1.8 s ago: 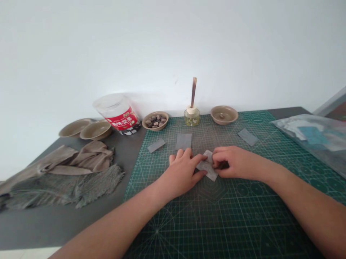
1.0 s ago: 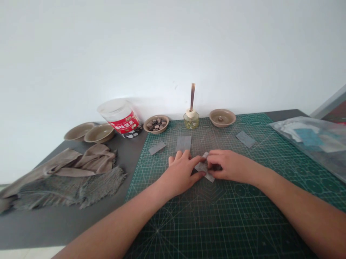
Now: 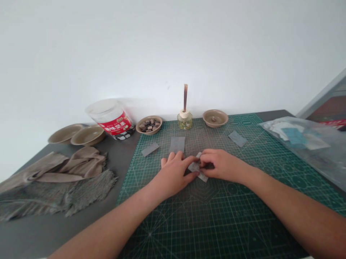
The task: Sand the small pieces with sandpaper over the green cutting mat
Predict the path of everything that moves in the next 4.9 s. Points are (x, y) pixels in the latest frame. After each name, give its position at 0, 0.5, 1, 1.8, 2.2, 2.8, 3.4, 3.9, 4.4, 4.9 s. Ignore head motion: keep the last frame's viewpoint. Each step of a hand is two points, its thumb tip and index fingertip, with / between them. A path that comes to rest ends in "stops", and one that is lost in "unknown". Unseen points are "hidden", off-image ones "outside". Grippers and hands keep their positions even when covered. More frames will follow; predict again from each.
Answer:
right hand: (204, 171)/(205, 171) (204, 168)/(205, 169) (205, 173)/(207, 173) (206, 174)/(208, 174) (204, 173)/(206, 174) (204, 169)/(207, 170) (206, 174)/(208, 174) (208, 173)/(210, 172) (205, 175)/(207, 175) (202, 165)/(202, 161)

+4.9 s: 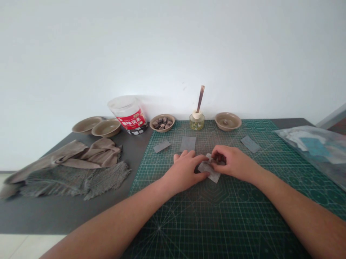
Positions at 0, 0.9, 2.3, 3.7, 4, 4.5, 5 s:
worn gray-brown sandpaper sheet: (209, 169) (216, 163) (215, 157) (207, 142) (205, 144) (207, 138) (207, 138)
small dark wooden piece: (211, 160) (196, 154) (199, 158) hidden hidden hidden hidden
left hand: (209, 175)/(209, 160) (197, 157)/(195, 155) (196, 163)/(201, 158) (201, 179)/(209, 176) (189, 146)/(191, 144) (179, 137)/(181, 135) (178, 136)/(179, 133)
right hand: (213, 167)/(213, 162) (216, 173)/(214, 162) (220, 163)/(213, 144) (215, 147)/(206, 140) (208, 149)/(204, 142) (219, 151)/(223, 139) (231, 149)/(237, 138)

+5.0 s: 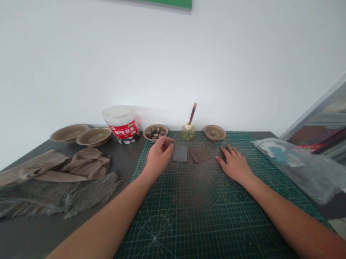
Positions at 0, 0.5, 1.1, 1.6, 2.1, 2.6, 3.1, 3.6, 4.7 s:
square gray sandpaper sheet: (180, 153) (179, 154) (197, 159) (201, 155) (200, 154) (199, 154) (199, 157) (199, 158) (198, 164)
small dark wooden piece: hidden hidden (186, 157) (190, 157) (190, 157) (188, 156) (189, 157) (191, 159) (190, 165)
left hand: (173, 146)/(174, 144) (176, 149)/(175, 143) (187, 161)/(188, 157) (191, 161)/(190, 156) (191, 164)/(190, 160) (190, 161)/(187, 156) (192, 161)/(191, 157) (192, 163)/(193, 159) (192, 168)/(191, 165)
right hand: (219, 157)/(223, 148) (180, 159)/(181, 157) (191, 163)/(195, 162) (195, 158)/(198, 159) (195, 159)/(193, 156) (194, 160)/(192, 157) (195, 161)/(189, 157) (195, 162)/(190, 159) (194, 167)/(188, 164)

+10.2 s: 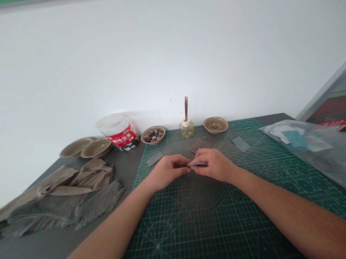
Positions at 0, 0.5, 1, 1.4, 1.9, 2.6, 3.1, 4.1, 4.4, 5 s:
square gray sandpaper sheet: (198, 164) (198, 164) (199, 161) (198, 163) (198, 165) (198, 164) (198, 165) (198, 157) (195, 161) (194, 163)
small dark wooden piece: (189, 166) (189, 166) (189, 164) (188, 166) (189, 168) (189, 167) (189, 167) (187, 158) stops
left hand: (191, 171)/(193, 167) (189, 170)/(193, 167) (189, 167)/(193, 165) (188, 168)/(192, 165) (189, 170)/(193, 166) (190, 171)/(192, 167) (191, 171)/(193, 167) (189, 162)/(187, 160) (189, 164)/(185, 163) (187, 163)/(181, 165)
right hand: (193, 170)/(188, 168) (193, 169)/(188, 168) (193, 167)/(188, 165) (192, 168)/(188, 167) (192, 170)/(188, 169) (192, 170)/(188, 169) (192, 170)/(188, 168) (193, 164)/(190, 160) (192, 165)/(184, 158) (193, 166)/(184, 157)

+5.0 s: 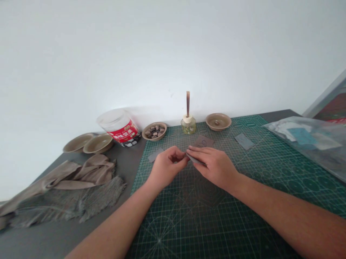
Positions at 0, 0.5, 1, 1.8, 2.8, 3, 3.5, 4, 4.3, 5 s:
square gray sandpaper sheet: (196, 160) (194, 159) (194, 160) (197, 158) (196, 156) (198, 149) (196, 156) (190, 160) (190, 159) (198, 151)
left hand: (189, 160)/(182, 161) (186, 159)/(182, 161) (186, 159)/(183, 160) (186, 157)/(182, 158) (187, 158)/(181, 159) (187, 156)/(185, 148) (189, 158)/(185, 158) (187, 160)/(180, 161) (187, 160)/(180, 161) (187, 156)/(181, 156)
right hand: (194, 163)/(185, 154) (194, 162)/(184, 151) (193, 161)/(185, 151) (195, 158)/(187, 150) (194, 159)/(188, 150) (196, 153)/(191, 143) (196, 158)/(187, 148) (196, 165)/(183, 150) (195, 166)/(182, 149) (196, 155)/(195, 151)

